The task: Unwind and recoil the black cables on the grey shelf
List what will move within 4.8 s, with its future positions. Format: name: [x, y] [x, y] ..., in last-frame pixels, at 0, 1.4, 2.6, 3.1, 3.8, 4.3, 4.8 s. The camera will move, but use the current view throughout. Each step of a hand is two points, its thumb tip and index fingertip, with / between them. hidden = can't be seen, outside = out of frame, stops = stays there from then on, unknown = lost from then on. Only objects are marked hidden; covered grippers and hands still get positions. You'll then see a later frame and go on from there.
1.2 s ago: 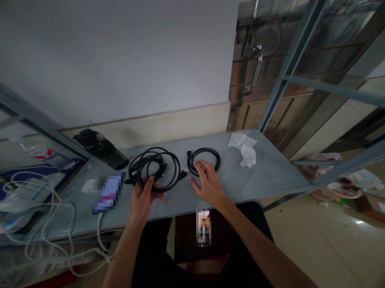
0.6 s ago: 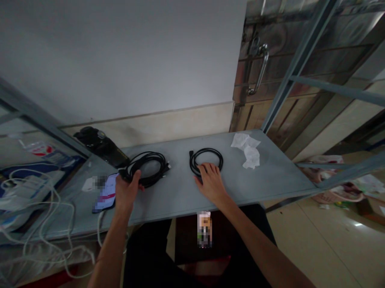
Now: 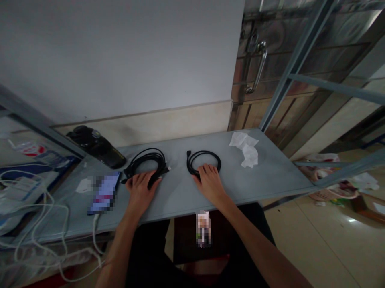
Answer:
black cable: [204, 162] [198, 168] [235, 157] [247, 145] [192, 169] [188, 173] [187, 171]
left hand: [159, 179]/[157, 172] [182, 172]/[182, 165] [177, 173]/[176, 167] [174, 170]/[173, 166] [174, 172]/[173, 166] [168, 168]/[173, 166] [176, 172]/[171, 163]
right hand: [195, 176]/[198, 173] [189, 182]/[190, 181] outside/[362, 78] unknown

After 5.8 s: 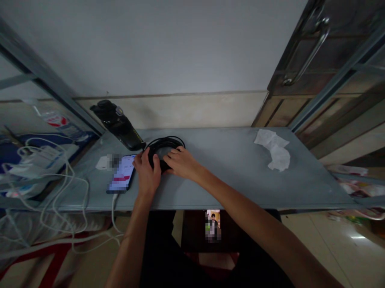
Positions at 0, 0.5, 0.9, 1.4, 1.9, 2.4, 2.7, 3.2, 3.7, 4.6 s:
black cable: [165, 152] [189, 157] [213, 152] [215, 151] [220, 153] stops
bundle of coiled black cables: [164, 157] [189, 161] [214, 155] [216, 153] [221, 156] stops
left hand: [157, 156]/[151, 148] [179, 157]/[173, 147] [203, 150]/[200, 137] [206, 148]/[205, 137] [214, 151]/[209, 138] [198, 134]/[198, 136] [180, 131]/[183, 132] [174, 132]/[179, 133] stops
right hand: [164, 173]/[167, 161] [186, 181]/[189, 167] [212, 163]/[218, 160] [222, 147]/[224, 137] [229, 149]/[224, 139] [251, 129]/[245, 137] [259, 128]/[253, 140] [259, 129]/[254, 142] stops

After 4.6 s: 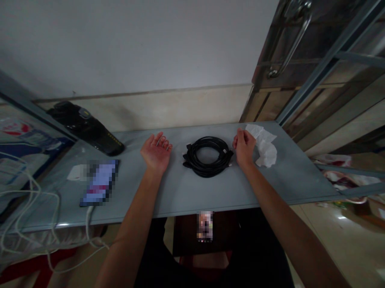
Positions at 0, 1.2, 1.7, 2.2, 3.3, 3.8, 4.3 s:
black cable: [208, 156] [208, 156] [208, 156] [208, 156] [211, 149] [213, 147] [227, 122]
bundle of coiled black cables: [208, 158] [208, 158] [208, 158] [208, 158] [213, 151] [216, 149] [218, 147]
right hand: [240, 126]/[236, 140] [240, 126]/[237, 141] [241, 126]/[237, 140] [233, 130]/[235, 143] [202, 169]/[209, 162] [215, 145]/[220, 149] [247, 95]/[242, 115]

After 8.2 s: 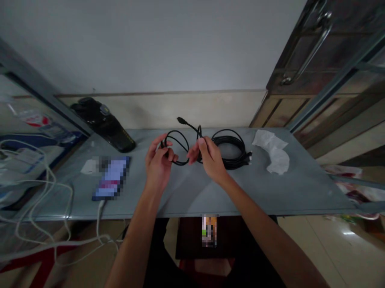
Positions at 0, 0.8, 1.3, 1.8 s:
black cable: [182, 146] [179, 192] [207, 164] [182, 173]
left hand: [170, 146]/[167, 137] [160, 177]/[161, 185] [91, 169]/[92, 171] [141, 168]/[149, 167]
right hand: [199, 139]/[195, 150] [233, 176]/[229, 187] unknown

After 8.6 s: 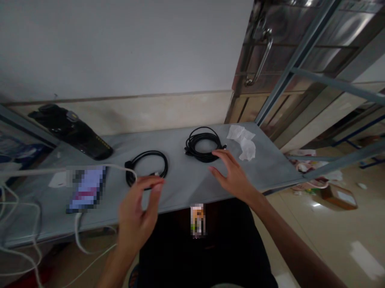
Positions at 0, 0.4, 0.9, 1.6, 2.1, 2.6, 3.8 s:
black cable: hidden hidden [202, 134] [163, 184] [190, 171] [188, 184] [174, 198]
right hand: [210, 169]/[210, 156] [200, 163]/[200, 155] [208, 129]/[208, 136] [189, 176]/[183, 184] unknown

